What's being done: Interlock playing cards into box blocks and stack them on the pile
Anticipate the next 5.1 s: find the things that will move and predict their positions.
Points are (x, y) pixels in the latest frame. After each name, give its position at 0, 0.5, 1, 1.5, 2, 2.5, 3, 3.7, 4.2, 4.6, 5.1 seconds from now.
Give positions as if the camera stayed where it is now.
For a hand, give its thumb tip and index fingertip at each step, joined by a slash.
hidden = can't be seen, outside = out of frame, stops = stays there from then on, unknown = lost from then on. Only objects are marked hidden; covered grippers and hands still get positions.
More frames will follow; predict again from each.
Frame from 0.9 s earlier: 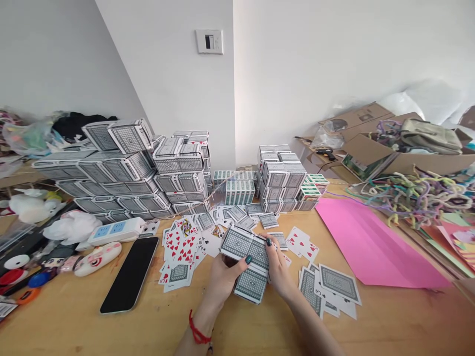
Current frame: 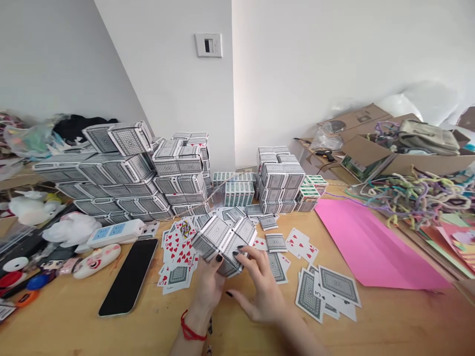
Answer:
L-shaped block of interlocked cards: (224, 242) (230, 254) (235, 263) (236, 269) (242, 244) (246, 263) (247, 270) (246, 265) (247, 256) (253, 262) (249, 272)
left hand: (221, 253)/(219, 234) (213, 253)/(213, 232) (218, 246)/(214, 226) (218, 246)/(213, 230) (223, 247)/(217, 229) (229, 250)/(232, 241) (232, 254)/(235, 247) (230, 249)/(233, 238) (225, 247)/(226, 237) (236, 256)/(229, 238) (227, 252)/(224, 243)
right hand: (238, 291)/(237, 259) (266, 248)/(268, 229) (256, 253)/(250, 253) (257, 256)/(252, 258) (262, 252)/(259, 250) (275, 242)/(271, 229) (271, 243)/(263, 240) (263, 249)/(263, 239) (270, 245)/(267, 239) (263, 246)/(259, 238) (259, 250)/(253, 246)

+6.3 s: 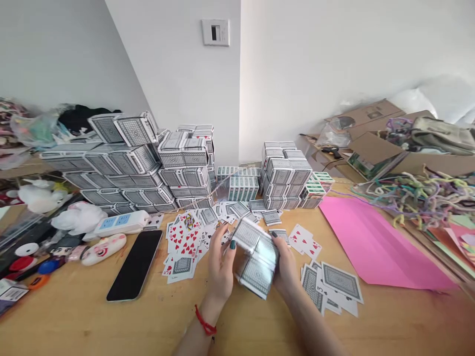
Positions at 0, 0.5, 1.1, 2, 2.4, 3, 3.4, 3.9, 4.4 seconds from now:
L-shaped block of interlocked cards: (255, 257) (252, 243) (254, 254) (255, 293) (254, 299) (253, 257) (240, 255) (240, 261) (239, 260)
left hand: (231, 246)/(226, 228) (232, 244)/(232, 237) (236, 247)/(239, 249) (245, 258)/(242, 273) (245, 260)/(243, 277) (222, 236)/(230, 233) (227, 239)/(218, 222) (225, 240)/(222, 228) (226, 238)/(221, 225)
right hand: (274, 238)/(271, 240) (273, 241)/(273, 224) (266, 242)/(263, 229) (267, 245)/(256, 246) unknown

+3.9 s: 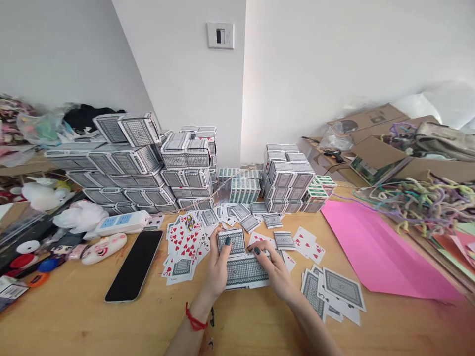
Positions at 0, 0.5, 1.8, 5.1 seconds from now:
L-shaped block of interlocked cards: (240, 264) (240, 263) (237, 247) (295, 152)
left hand: (226, 242)/(223, 230) (227, 241)/(222, 227) (223, 243)/(210, 233) unknown
right hand: (259, 252)/(254, 255) (259, 250)/(255, 255) (238, 281)/(267, 234) (279, 158)/(310, 147)

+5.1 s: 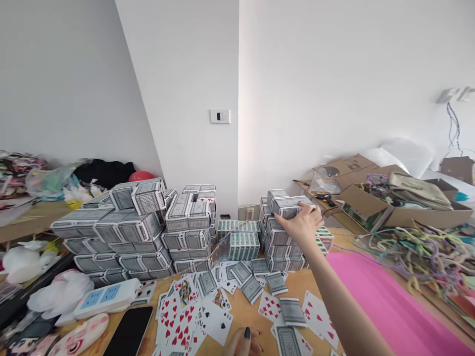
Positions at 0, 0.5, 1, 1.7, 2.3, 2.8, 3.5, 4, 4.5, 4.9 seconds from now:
folded gray-backed playing card: (292, 311) (292, 311) (292, 311) (292, 311) (292, 311) (287, 317) (296, 304) (263, 275) hidden hidden
queen of hearts playing card: (187, 290) (187, 290) (187, 290) (187, 290) (187, 290) (193, 301) (201, 319) (222, 269) (248, 287) (271, 286)
right hand: (276, 213)/(302, 203) (269, 213)/(292, 203) (277, 230)/(296, 214) outside/(277, 337) outside/(278, 335) (293, 340)/(287, 311) (304, 310)/(299, 302) (272, 273)/(273, 282) (258, 293)/(252, 289) (278, 281)/(275, 291)

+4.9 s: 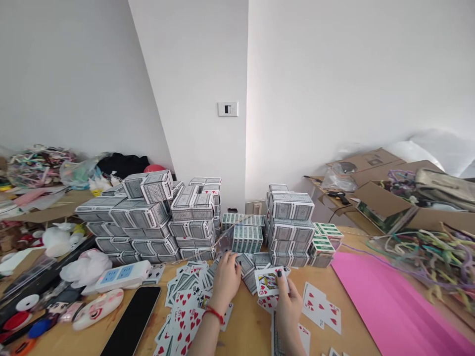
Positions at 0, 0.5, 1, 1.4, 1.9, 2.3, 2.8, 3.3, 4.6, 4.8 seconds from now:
queen of hearts playing card: (270, 281) (272, 281) (255, 291) (251, 304) (264, 272) (263, 273) (259, 273) (261, 274) (252, 286) (252, 287)
left hand: (237, 268)/(238, 257) (233, 297)/(240, 275) (241, 277)/(249, 277) (245, 285)/(250, 291) (235, 278)/(231, 271) (232, 278)/(228, 270) (233, 276)/(230, 266) (232, 276)/(229, 267) (230, 275)/(227, 273) (230, 275)/(227, 273)
right hand: (279, 277)/(276, 287) (282, 277)/(278, 283) (267, 281)/(264, 287) (258, 289)/(259, 300) (273, 279)/(272, 282) (273, 279)/(269, 285) (267, 283)/(268, 277) (269, 282)/(271, 269) (259, 288)/(256, 281) (259, 289)/(256, 282)

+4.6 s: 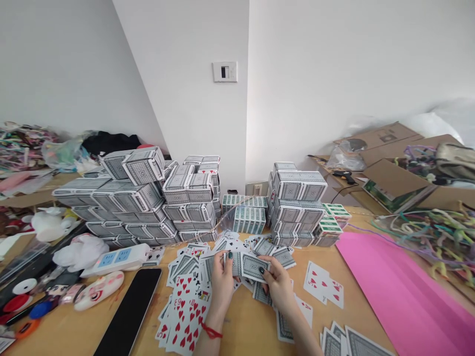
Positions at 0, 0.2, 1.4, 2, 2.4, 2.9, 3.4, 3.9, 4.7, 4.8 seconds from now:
folded gray-backed playing card: (233, 263) (233, 263) (235, 268) (237, 270) (240, 270) (243, 270) (245, 270) (248, 260) (228, 243) (229, 244)
queen of hearts playing card: (255, 268) (256, 268) (255, 273) (254, 274) (254, 274) (254, 274) (254, 273) (255, 262) (228, 244) (229, 245)
left hand: (232, 256)/(229, 253) (232, 256)/(229, 254) (235, 257)/(233, 256) (236, 259)/(235, 256) (238, 261)/(238, 258) (241, 263)/(241, 259) (244, 265)/(242, 259) (250, 264)/(249, 258) (227, 255)/(228, 250) (228, 255)/(228, 250)
right hand: (262, 268)/(259, 261) (262, 269)/(259, 262) (262, 275)/(259, 266) (259, 274)/(257, 266) (258, 275)/(257, 263) (258, 274)/(256, 264) (258, 272)/(257, 266) (264, 262)/(263, 266) (260, 275)/(262, 255) (265, 274)/(265, 252)

